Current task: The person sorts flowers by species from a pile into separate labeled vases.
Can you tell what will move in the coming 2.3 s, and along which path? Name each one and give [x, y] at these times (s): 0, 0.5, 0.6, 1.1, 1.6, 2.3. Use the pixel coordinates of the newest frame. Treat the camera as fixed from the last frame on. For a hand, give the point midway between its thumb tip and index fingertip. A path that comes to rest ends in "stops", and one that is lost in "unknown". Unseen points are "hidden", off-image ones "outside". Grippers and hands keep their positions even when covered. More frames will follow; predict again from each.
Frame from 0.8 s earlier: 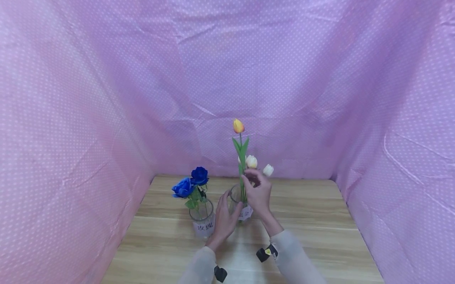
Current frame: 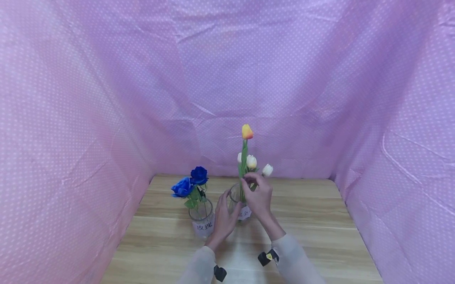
yellow-orange tulip: [243, 160] [242, 164] [242, 165] [242, 169] [241, 173] [228, 189]
right hand: [241, 180] [240, 182] [241, 183] [243, 185] [242, 189] [241, 191]

